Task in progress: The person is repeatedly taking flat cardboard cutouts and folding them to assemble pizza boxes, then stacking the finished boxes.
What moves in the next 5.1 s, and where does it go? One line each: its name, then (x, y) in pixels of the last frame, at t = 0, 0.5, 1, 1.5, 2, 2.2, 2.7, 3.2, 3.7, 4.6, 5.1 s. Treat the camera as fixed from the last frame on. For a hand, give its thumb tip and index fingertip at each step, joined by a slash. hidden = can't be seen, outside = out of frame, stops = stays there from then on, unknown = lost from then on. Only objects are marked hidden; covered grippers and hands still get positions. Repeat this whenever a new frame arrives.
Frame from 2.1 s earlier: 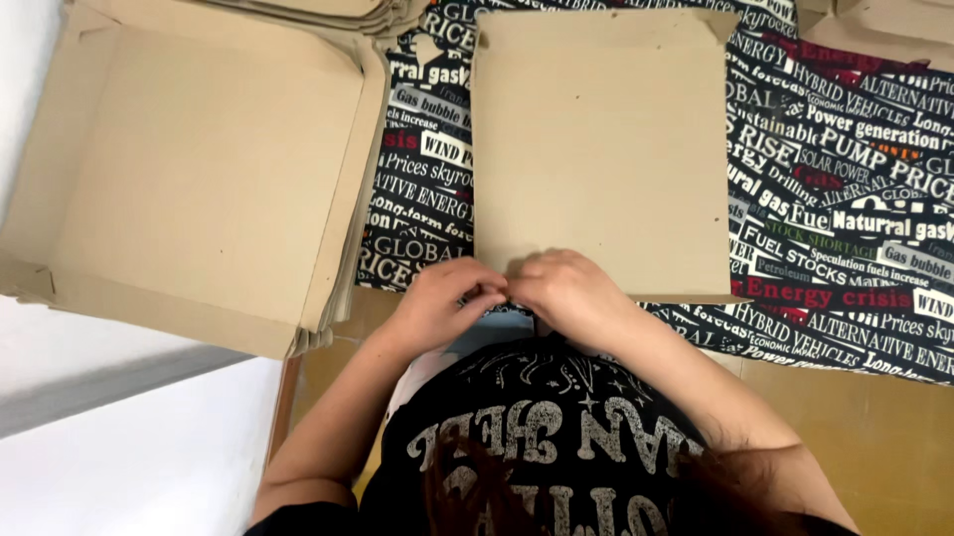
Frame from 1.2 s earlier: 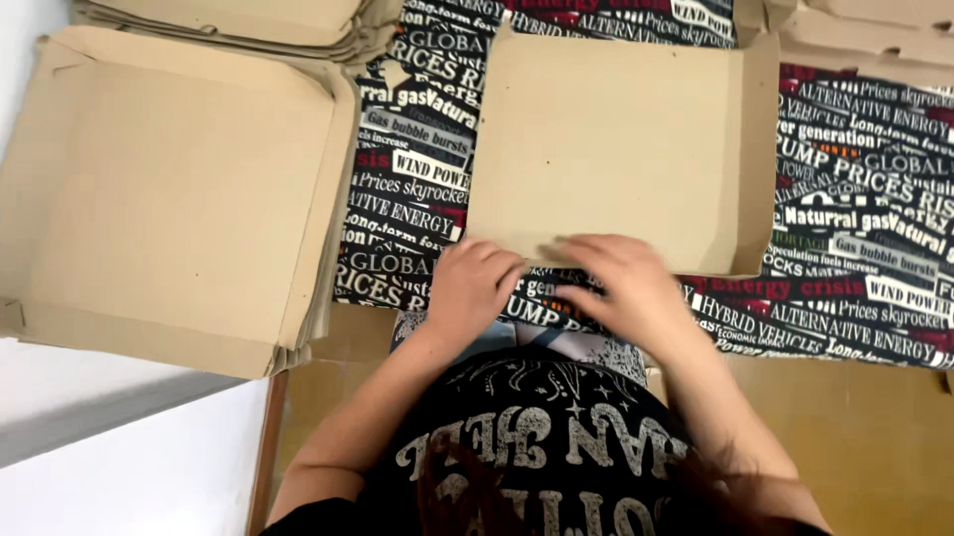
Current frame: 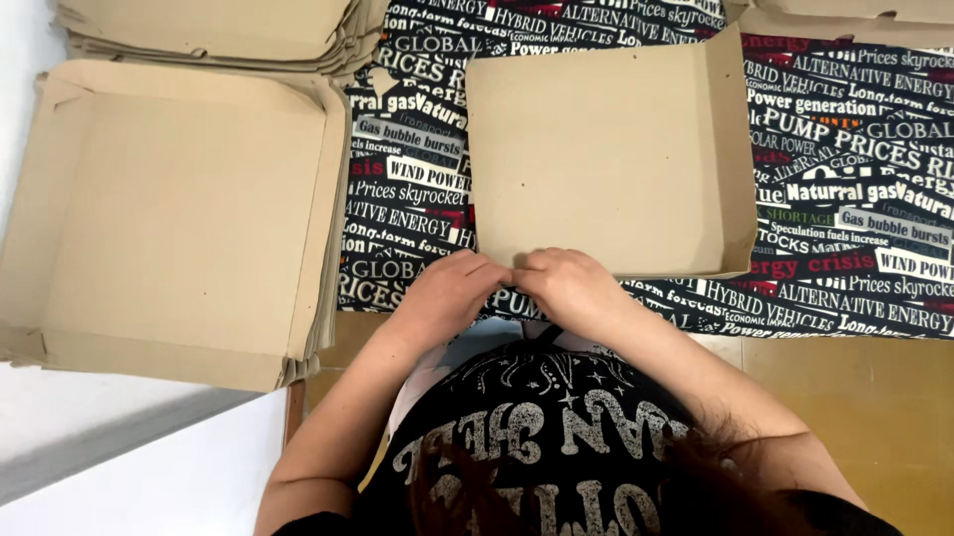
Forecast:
folded cardboard pizza box tray: (608, 161) (595, 165) (555, 114) outside stops
cardboard pizza box lid with finger holes: (212, 21) (212, 21) (212, 21) (212, 21) outside outside outside (508, 166) (570, 135) (697, 246) (552, 180)
left hand: (498, 281)/(506, 281) (460, 312)/(460, 296) (380, 159)/(385, 147) (342, 10)/(321, 13) outside/(335, 18) outside outside (495, 328)/(487, 338) (676, 290)/(664, 273) (495, 269)/(497, 298) (402, 256)/(386, 230)
right hand: (517, 285)/(511, 283) (509, 299)/(492, 298) (470, 216)/(454, 215) (478, 26)/(468, 14) (533, 145)/(545, 75) (565, 181)/(589, 119) (574, 200)/(592, 145) (613, 181)/(634, 143) (732, 180)/(747, 153) (824, 343)/(820, 312) (667, 282)/(639, 238)

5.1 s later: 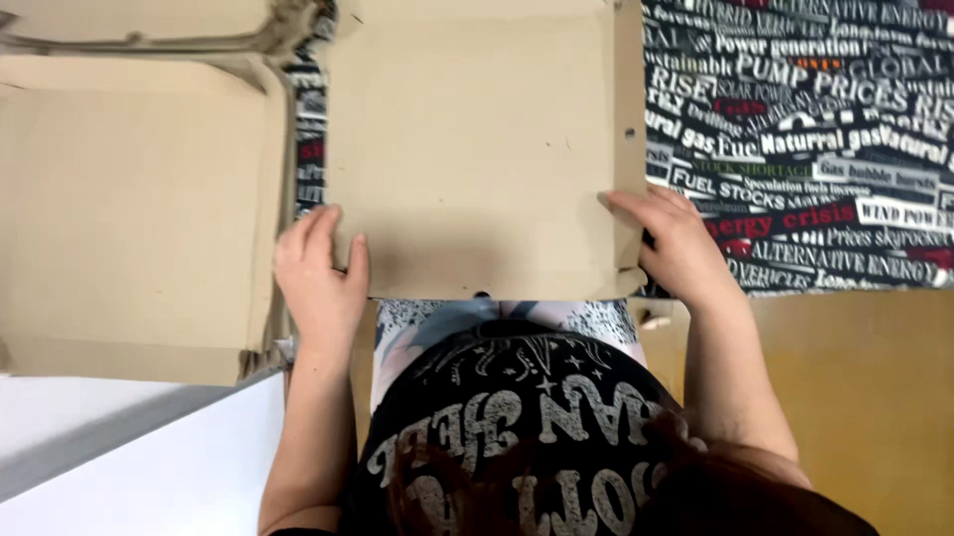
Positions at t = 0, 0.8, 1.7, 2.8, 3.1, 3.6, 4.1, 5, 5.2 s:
cardboard pizza box lid with finger holes: (480, 141) (411, 138) (454, 141) (503, 164) (508, 166) (506, 171) (510, 171) (517, 180) (526, 179)
left hand: (357, 237)/(336, 211) (563, 272)/(540, 280) (558, 277)/(550, 266) (383, 34)/(362, 15) (378, 2)/(375, 0) (362, 29)/(376, 15) (365, 29)/(374, 13) (379, 47)/(377, 45) (399, 45)/(392, 35)
right hand: (640, 244)/(608, 199) (564, 233)/(564, 229) (591, 283)/(613, 254) (648, 74)/(678, 33) (654, 79)/(683, 30) (651, 87)/(679, 36) (651, 87)/(679, 36) (644, 92)/(668, 39) (655, 81)/(673, 36)

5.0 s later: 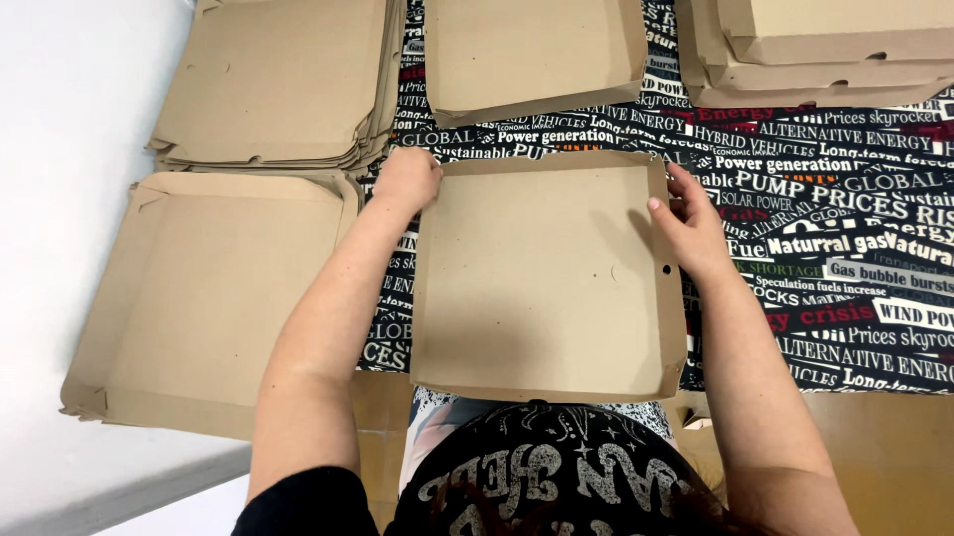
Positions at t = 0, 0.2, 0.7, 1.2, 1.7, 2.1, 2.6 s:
cardboard pizza box lid with finger holes: (546, 275) (553, 275) (547, 272) (547, 277) (547, 277) (547, 277) (531, 259)
left hand: (436, 170)/(435, 168) (452, 169)/(448, 161) (438, 179)/(443, 151) (445, 166)/(448, 166) (430, 152)/(444, 152) (442, 165)/(445, 145) (408, 115)/(406, 116)
right hand: (655, 206)/(674, 166) (664, 199)/(677, 164) (662, 196)/(677, 161) (655, 199)/(671, 161) (658, 202)/(674, 164) (660, 197)/(673, 163) (669, 120)/(671, 103)

